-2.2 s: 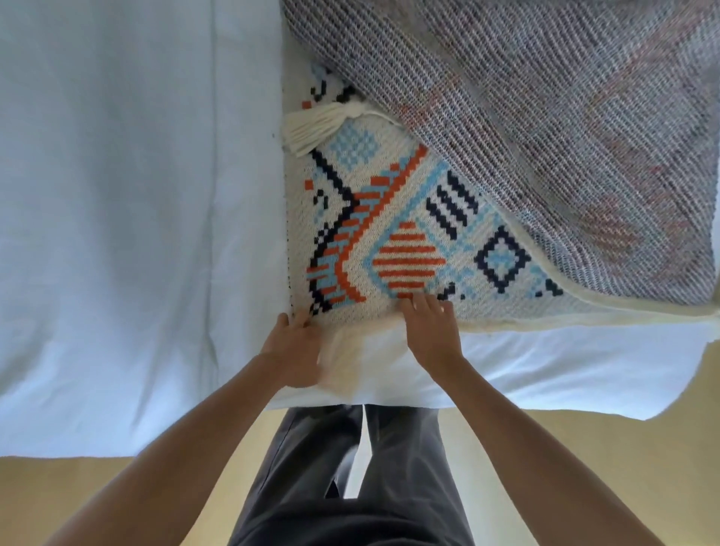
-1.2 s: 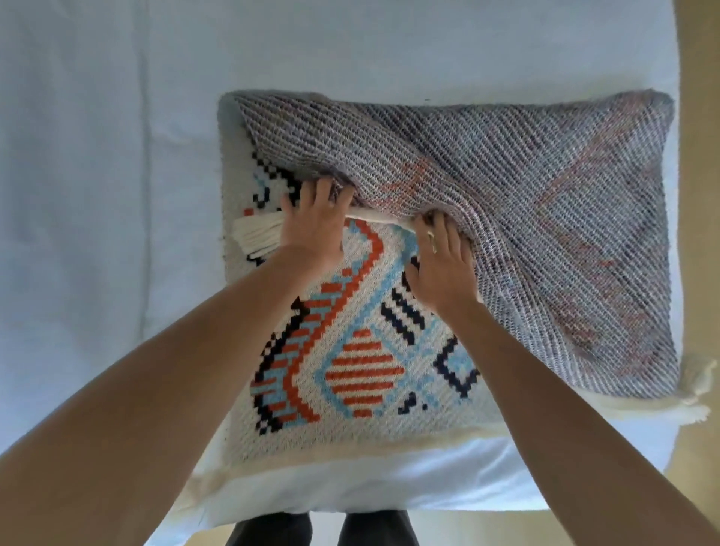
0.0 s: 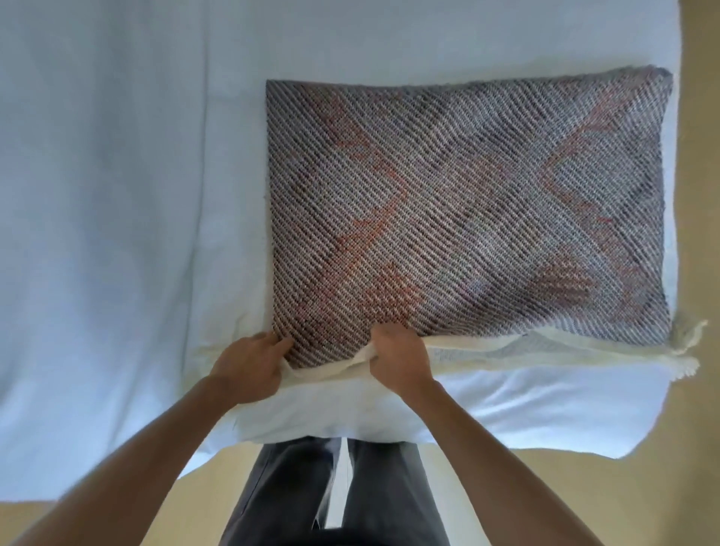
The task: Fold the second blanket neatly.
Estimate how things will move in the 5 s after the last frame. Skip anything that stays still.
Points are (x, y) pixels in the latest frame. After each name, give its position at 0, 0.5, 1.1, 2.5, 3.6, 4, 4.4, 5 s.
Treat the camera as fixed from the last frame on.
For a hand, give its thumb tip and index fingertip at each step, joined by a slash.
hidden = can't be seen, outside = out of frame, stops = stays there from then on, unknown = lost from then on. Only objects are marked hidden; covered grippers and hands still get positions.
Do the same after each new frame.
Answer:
patterned knit blanket with tassels: (467, 220) (460, 224) (452, 230) (507, 229) (533, 236) (504, 238) (398, 235) (369, 230)
left hand: (280, 361)/(288, 343) (274, 410)/(295, 378) (316, 407)/(323, 376) (540, 367)/(553, 347) (666, 209)/(643, 199) (521, 193)/(525, 195) (340, 208)/(342, 206) (288, 233)/(288, 232)
right hand: (385, 363)/(379, 353) (436, 374)/(424, 364) (455, 386)/(445, 348) (675, 330)/(670, 339) (602, 335)/(608, 329) (501, 342)/(502, 327) (347, 349)/(350, 331) (289, 351)/(292, 329)

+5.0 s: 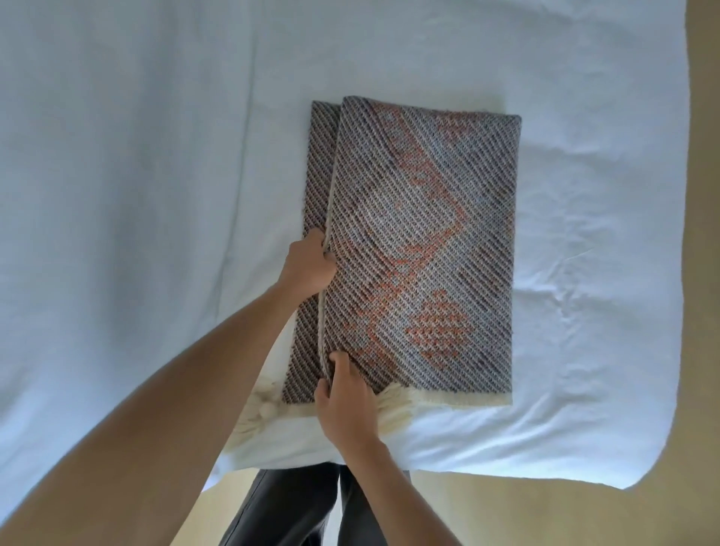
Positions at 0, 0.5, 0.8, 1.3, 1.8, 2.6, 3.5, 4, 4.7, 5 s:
patterned knit blanket with tassels: (414, 253) (406, 252) (407, 252) (407, 259) (400, 265) (397, 264) (398, 262) (401, 298) (389, 332) (394, 332)
left hand: (327, 250)/(327, 249) (308, 298)/(303, 299) (313, 382)/(299, 384) (301, 363)/(292, 367) (348, 134)/(324, 140) (365, 103)/(352, 69) (373, 117)/(365, 105) (351, 218)/(351, 194) (324, 429)/(335, 387) (388, 328)/(377, 299)
right hand: (325, 372)/(327, 349) (302, 384)/(305, 357) (326, 391)/(318, 389) (348, 325)/(348, 330) (442, 164)/(442, 148) (450, 144)/(465, 120) (458, 125)/(484, 120) (492, 230)/(513, 210) (475, 412)/(466, 393) (451, 323)/(453, 297)

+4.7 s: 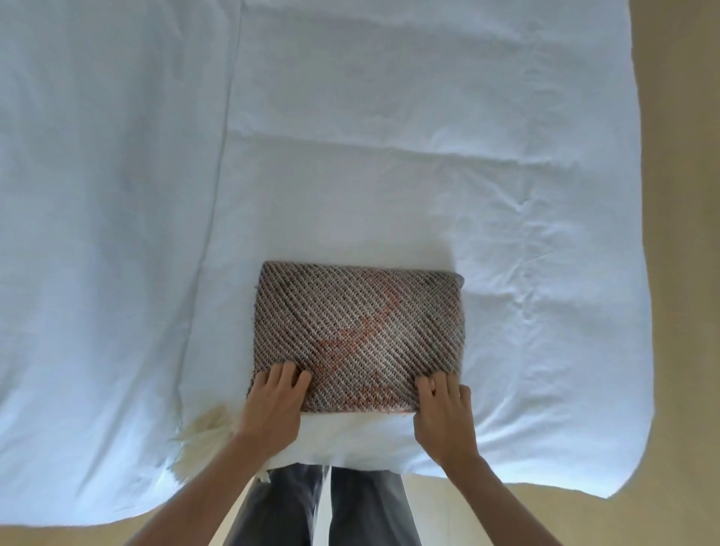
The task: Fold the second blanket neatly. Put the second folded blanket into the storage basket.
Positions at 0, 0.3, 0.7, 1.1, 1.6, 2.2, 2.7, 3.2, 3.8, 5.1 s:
patterned knit blanket with tassels: (359, 338) (360, 336) (360, 336) (360, 336) (360, 336) (360, 336) (362, 338) (372, 356) (432, 420) outside
left hand: (287, 429)/(298, 388) (342, 329)/(334, 303) (354, 309)/(339, 275) (313, 311)/(289, 279) (358, 363)/(344, 325) (313, 352)/(288, 324) (299, 330)/(257, 323) (307, 342)/(293, 333) (369, 383)/(348, 326) outside
right hand: (431, 410)/(424, 393) (401, 324)/(405, 300) (369, 307)/(385, 275) (416, 312)/(436, 285) (366, 354)/(381, 318) (417, 344)/(437, 319) (430, 339)/(458, 328) (447, 356)/(452, 345) (556, 465)/(575, 455) outside

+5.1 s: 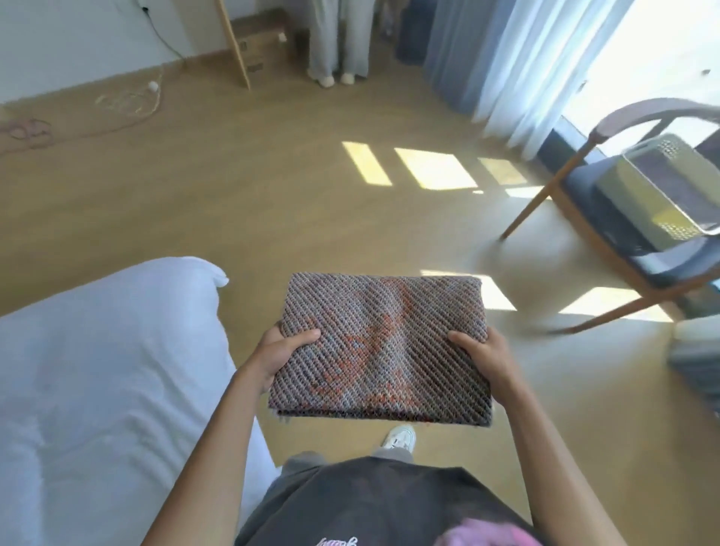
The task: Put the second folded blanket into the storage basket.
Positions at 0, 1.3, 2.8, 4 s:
patterned knit blanket with tassels: (382, 348) (618, 220) outside (699, 179)
left hand: (323, 334)/(314, 323) (590, 176)/(581, 176) outside (676, 149)/(662, 143)
right hand: (447, 334)/(454, 326) (693, 248)/(702, 251) outside outside

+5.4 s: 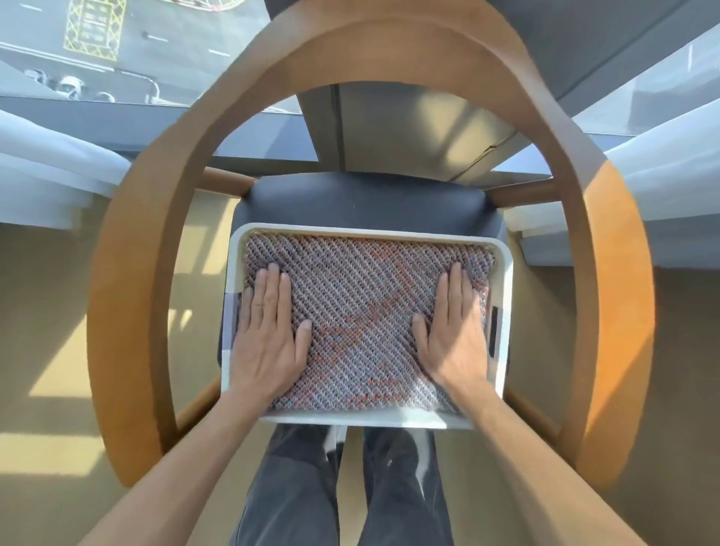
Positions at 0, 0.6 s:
left hand: (302, 317)/(275, 272) (338, 357)/(330, 303)
right hand: (419, 311)/(451, 276) (393, 360)/(411, 315)

